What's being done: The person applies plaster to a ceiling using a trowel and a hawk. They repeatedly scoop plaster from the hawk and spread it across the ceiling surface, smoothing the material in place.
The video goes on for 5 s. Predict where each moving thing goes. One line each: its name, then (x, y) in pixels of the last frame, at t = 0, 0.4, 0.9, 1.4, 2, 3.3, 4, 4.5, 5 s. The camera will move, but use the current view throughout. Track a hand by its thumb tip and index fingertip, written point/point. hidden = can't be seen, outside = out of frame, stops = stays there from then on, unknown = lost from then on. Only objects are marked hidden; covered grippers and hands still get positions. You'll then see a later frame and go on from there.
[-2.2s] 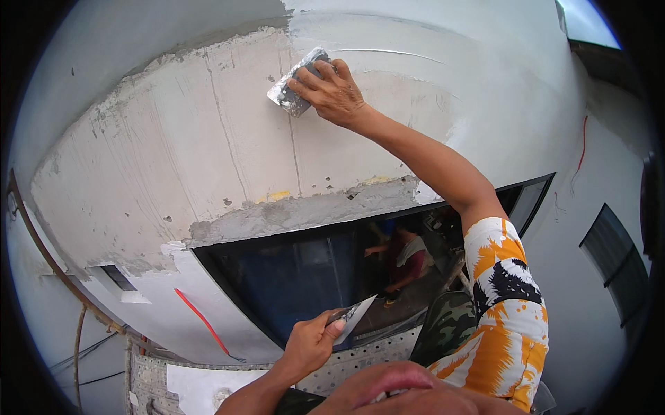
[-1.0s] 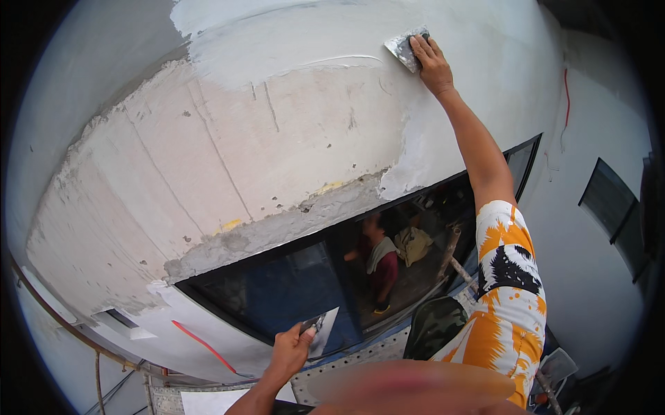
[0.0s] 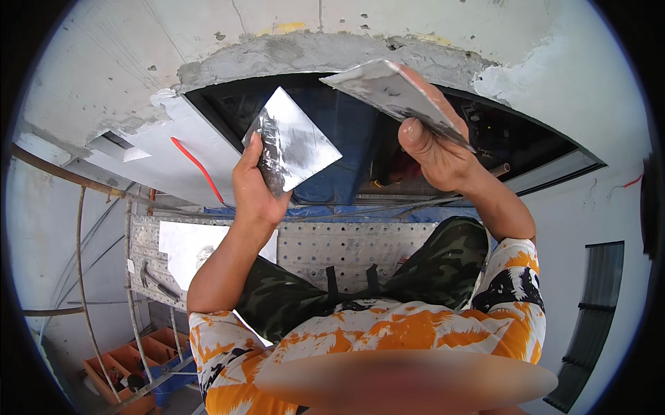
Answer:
steel plastering scraper with dark grip: (400, 99) (310, 146) (372, 119) hidden hidden hidden hidden hidden hidden
steel plastering scraper with dark grip: (290, 141) (254, 159) (305, 140) (300, 133) (293, 137) (296, 148) (301, 164) (311, 163) (315, 162)
left hand: (252, 137)/(272, 124) (226, 151)/(243, 139) (292, 160)/(305, 139) (284, 154)/(285, 134) (283, 146)/(283, 132) (286, 151)/(286, 141) (286, 170)/(289, 154) (297, 168)/(298, 154) (306, 162)/(306, 152)
right hand: (392, 137)/(380, 86) (329, 164)/(295, 150) (381, 105)/(358, 93) unknown

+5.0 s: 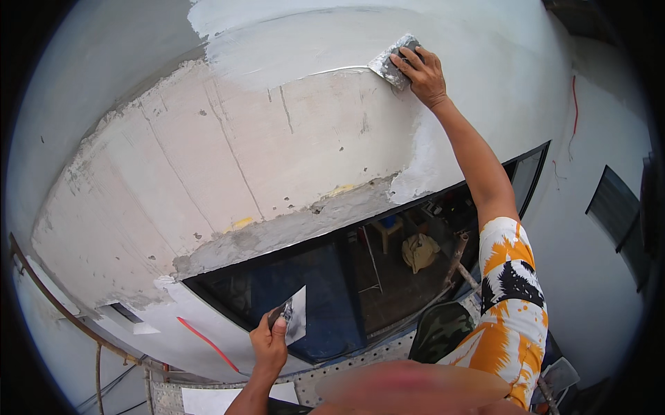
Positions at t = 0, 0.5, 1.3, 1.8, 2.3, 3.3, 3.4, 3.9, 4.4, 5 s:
steel plastering scraper with dark grip: (396, 62) (416, 46) (419, 58) (454, 36) (406, 71) (415, 46) (434, 63) (295, 124) (361, 68) (404, 46)
steel plastering scraper with dark grip: (290, 316) (296, 312) (295, 313) (291, 314) (293, 313) (302, 311) (302, 310) (294, 296) (285, 310) (289, 307)
left hand: (282, 318)/(282, 312) (288, 313)/(288, 307) (285, 314)/(286, 309) (282, 314)/(285, 311) (282, 313)/(287, 310) (293, 308)/(296, 307) (293, 308)/(297, 307) (268, 294)/(276, 285) (260, 306)/(267, 298) (265, 303)/(271, 295)
right hand: (412, 68)/(393, 57) (433, 55)/(421, 38) (430, 77)/(423, 57) (454, 54)/(454, 41) (415, 85)/(405, 68) (425, 50)/(405, 42) (450, 69)/(430, 57) (314, 131)/(293, 123) (372, 74)/(354, 66) (419, 56)/(403, 40)

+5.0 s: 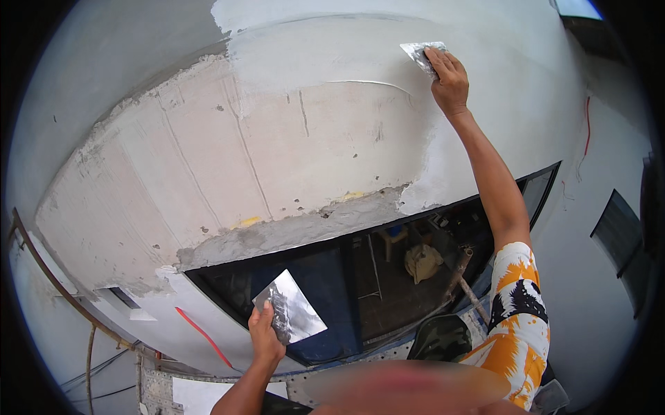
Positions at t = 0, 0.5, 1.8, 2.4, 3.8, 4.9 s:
steel plastering scraper with dark grip: (424, 57) (257, 55) (467, 56) (317, 16) (369, 3) (448, 85)
steel plastering scraper with dark grip: (290, 308) (291, 308) (289, 309) (285, 320) (266, 310) (275, 313)
left hand: (266, 301)/(273, 295) (271, 302)/(277, 295) (267, 302)/(274, 297) (265, 313)/(274, 307) (242, 306)/(251, 294) (251, 309)/(258, 297)
right hand: (438, 68)/(424, 51) (271, 56)/(248, 62) (466, 72)/(466, 54) (309, 38)/(326, 23) (375, 24)/(378, 14) (459, 95)/(442, 78)

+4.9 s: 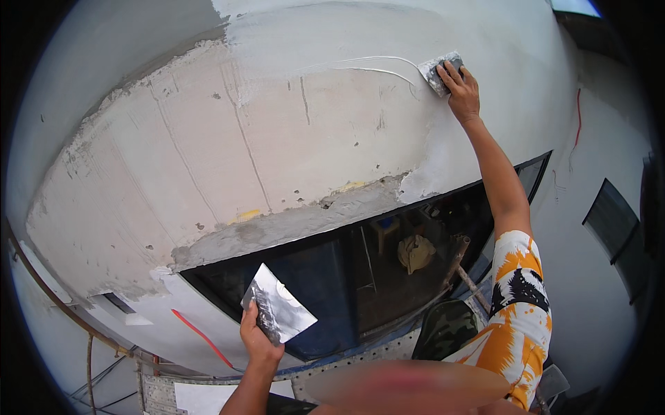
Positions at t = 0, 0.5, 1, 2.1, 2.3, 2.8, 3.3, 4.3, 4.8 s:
steel plastering scraper with dark grip: (442, 74) (463, 74) (248, 100) (265, 283) (279, 246) (287, 257) (290, 261) (293, 280) (290, 287)
steel plastering scraper with dark grip: (277, 305) (282, 307) (265, 313) (235, 336) (195, 387) outside outside outside outside
left hand: (252, 302)/(259, 289) (256, 305)/(265, 293) (239, 310)/(248, 296) (249, 353)/(242, 337) (209, 403)/(202, 395) outside outside outside outside
right hand: (453, 83)/(436, 67) (455, 87)/(461, 76) (250, 114)/(242, 91) (268, 268)/(255, 278) (286, 238)/(271, 245) (288, 244)/(279, 247) (290, 249)/(281, 250) (290, 268)/(283, 267) (288, 275)/(282, 273)

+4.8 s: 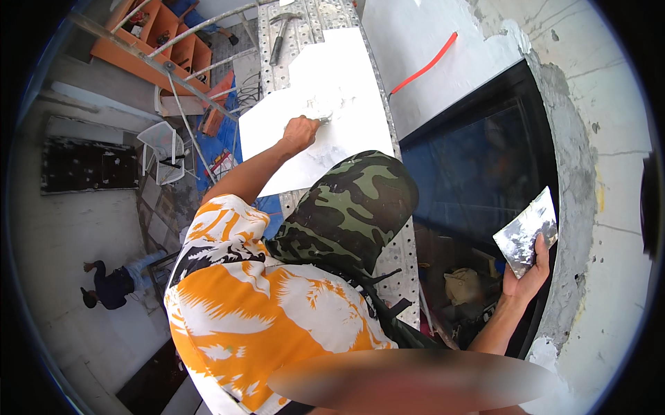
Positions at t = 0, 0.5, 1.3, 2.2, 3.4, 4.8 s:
steel plastering scraper with dark grip: (526, 232) (527, 235) (455, 152) (408, 118) (486, 146) hidden
steel plastering scraper with dark grip: (318, 119) (318, 137) (290, 112) (383, 104) (436, 84) (449, 129)
left hand: (307, 133)/(312, 129) (306, 140)/(313, 135) (285, 111)/(289, 105) (376, 122)/(390, 112) (423, 56)/(438, 60) (445, 104)/(459, 111)
right hand: (542, 240)/(540, 224) (542, 241)/(541, 224) (473, 151)/(466, 140) (423, 116)/(414, 107) (474, 170)/(487, 145) unknown

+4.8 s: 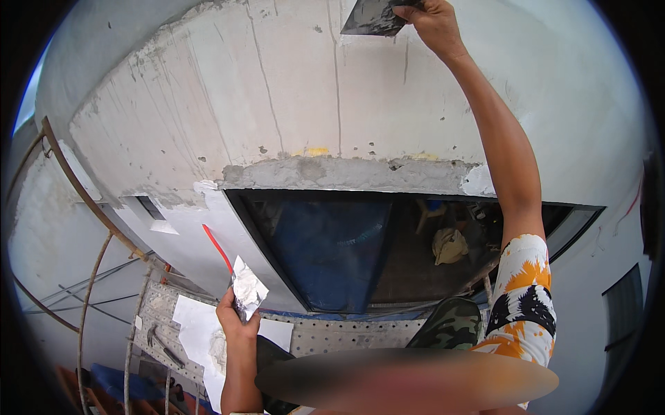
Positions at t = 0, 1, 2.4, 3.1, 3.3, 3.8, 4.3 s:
steel plastering scraper with dark grip: (376, 17) (363, 20) (314, 18) (325, 8) (318, 13) (312, 77) (272, 98)
right hand: (399, 10)/(398, 9) outside outside outside outside (326, 70)/(331, 70) (282, 97)/(285, 92)

